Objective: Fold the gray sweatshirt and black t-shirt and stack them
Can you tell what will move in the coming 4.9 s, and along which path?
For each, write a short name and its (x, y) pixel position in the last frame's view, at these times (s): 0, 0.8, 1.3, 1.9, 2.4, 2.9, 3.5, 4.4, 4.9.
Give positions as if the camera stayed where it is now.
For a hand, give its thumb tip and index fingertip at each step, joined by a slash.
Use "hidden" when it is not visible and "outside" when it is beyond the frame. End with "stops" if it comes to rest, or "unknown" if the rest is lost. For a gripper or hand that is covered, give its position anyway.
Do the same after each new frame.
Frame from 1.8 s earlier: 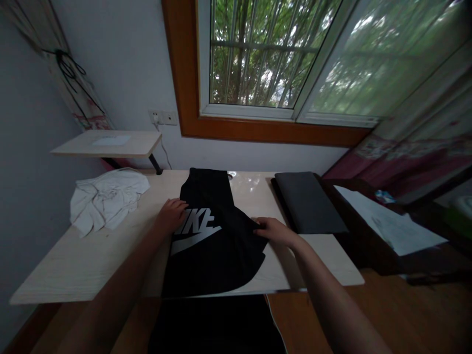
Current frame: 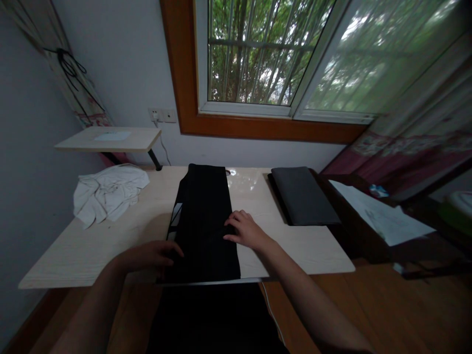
left hand: (174, 265)/(183, 256) (185, 246)/(192, 230) (185, 195)/(183, 191) (193, 187)/(191, 177) (187, 188)/(187, 178) (181, 189)/(182, 179) (185, 192)/(188, 184) (188, 192)/(191, 184) (184, 207)/(190, 200)
right hand: (225, 238)/(225, 226) (235, 231)/(240, 237) (212, 229)/(210, 229) (189, 238)/(184, 238) (179, 240)/(176, 241) (183, 239)/(170, 240) (228, 212)/(223, 203) (228, 217)/(224, 207) (232, 211)/(227, 204)

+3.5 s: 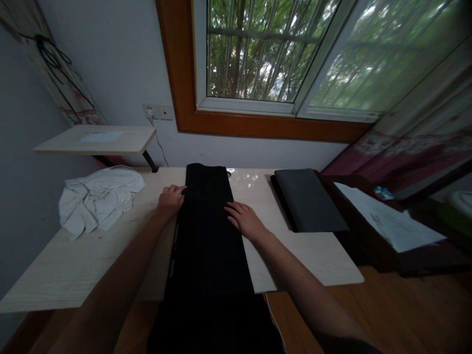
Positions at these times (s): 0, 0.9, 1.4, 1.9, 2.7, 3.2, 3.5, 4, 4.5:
black Nike t-shirt: (208, 227) (205, 229) (207, 230) (211, 217) (211, 217) (208, 217) (208, 217) (208, 218) (207, 230)
left hand: (183, 196)/(187, 188) (186, 197)/(190, 188) (183, 213)/(188, 206) (188, 201)/(191, 192) (188, 210)/(187, 198) (183, 208)/(183, 195) (182, 211)/(187, 199) (179, 233)/(182, 232) (176, 228)/(182, 225)
right hand: (230, 218)/(224, 209) (230, 224)/(225, 213) (234, 217)/(229, 210) (234, 201)/(230, 194) (189, 261)/(179, 260) (180, 263)/(176, 259) (177, 278)/(165, 269) (230, 229)/(227, 228) (235, 230)/(233, 233)

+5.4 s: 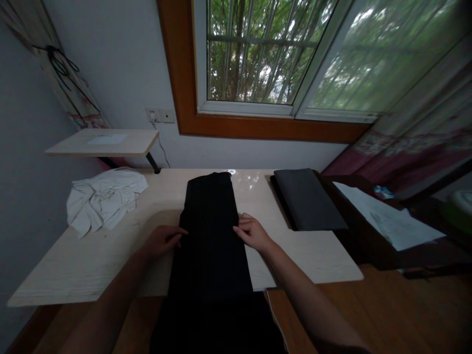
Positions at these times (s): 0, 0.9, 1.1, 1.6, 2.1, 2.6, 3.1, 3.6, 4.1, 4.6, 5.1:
left hand: (180, 235)/(187, 232) (176, 219)/(179, 217) (184, 216)/(182, 204) (200, 212)/(208, 194) (201, 213)/(210, 200) (194, 208)/(190, 192) (192, 204)/(186, 191) (194, 200)/(185, 186) (208, 212)/(210, 201) (202, 207)/(201, 195) (196, 197)/(195, 187)
right hand: (235, 227)/(240, 238) (233, 227)/(230, 228) (232, 228)/(228, 226) (236, 222)/(230, 215) (223, 198)/(212, 194) (215, 186)/(218, 186) (227, 186)/(227, 184) (230, 185)/(228, 181) (213, 203)/(210, 195) (230, 193)/(229, 183) (224, 216)/(221, 204)

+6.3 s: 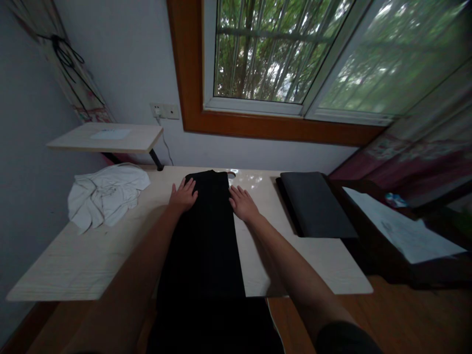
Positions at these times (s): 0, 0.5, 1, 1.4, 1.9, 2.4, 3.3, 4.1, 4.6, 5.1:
black Nike t-shirt: (204, 235) (200, 235) (201, 234) (209, 228) (208, 229) (210, 230) (209, 233) (208, 236) (207, 233) (211, 247)
left hand: (197, 191)/(196, 181) (193, 190)/(198, 184) (182, 235)/(189, 223) (189, 215)/(196, 206) (174, 222)/(185, 216) (177, 242)/(194, 229) (179, 234)/(185, 232) (179, 239)/(191, 227) (184, 208)/(179, 199) (186, 231)/(184, 207)
right hand: (231, 199)/(229, 189) (236, 234)/(225, 228) (234, 232)/(226, 226) (238, 214)/(231, 210) (244, 231)/(235, 219) (243, 241)/(233, 238) (242, 224)/(240, 230) (240, 243)/(227, 236) (235, 208)/(237, 199) (237, 232)/(231, 215)

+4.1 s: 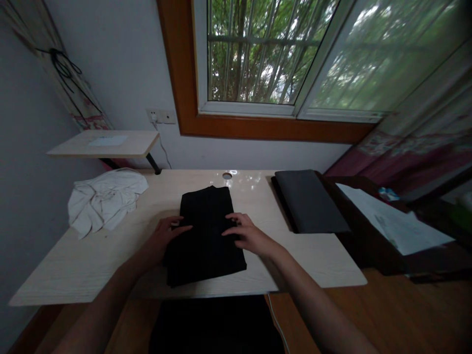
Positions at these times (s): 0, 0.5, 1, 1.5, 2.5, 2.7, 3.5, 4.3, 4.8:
black Nike t-shirt: (205, 236) (205, 233) (208, 247) (208, 252) (211, 247) (212, 245) (212, 243) (204, 229) (198, 215)
left hand: (177, 240)/(189, 228) (182, 210)/(176, 201) (184, 232)/(181, 208) (181, 214)/(176, 214) (181, 206)/(174, 197) (185, 207)/(177, 197) (203, 221)/(209, 209) (198, 210)/(200, 199) (182, 197)/(181, 190)
right hand: (236, 241)/(224, 235) (231, 208)/(233, 199) (234, 231)/(228, 215) (230, 219)/(229, 206) (239, 211)/(235, 208) (236, 211)/(233, 205) (229, 214)/(225, 202) (231, 210)/(231, 199) (230, 233)/(228, 220)

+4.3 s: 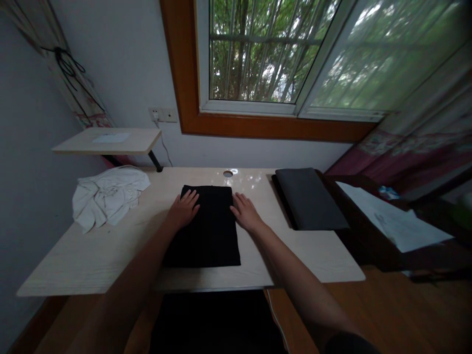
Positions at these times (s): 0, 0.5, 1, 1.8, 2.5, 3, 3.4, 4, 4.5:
black Nike t-shirt: (206, 225) (200, 212) (198, 213) (200, 214) stops
left hand: (199, 207)/(202, 196) (184, 194)/(183, 187) (173, 235)/(166, 220) (174, 244)/(168, 225) (171, 250)/(172, 250) (188, 239)/(189, 223) (182, 244)/(179, 225) stops
right hand: (232, 207)/(232, 196) (231, 229)/(229, 216) (233, 235)/(229, 228) (234, 240)/(229, 240) (231, 246)/(225, 234) (230, 245)/(223, 243) (232, 241)/(226, 241) (185, 232)/(188, 215) (214, 224)/(216, 208)

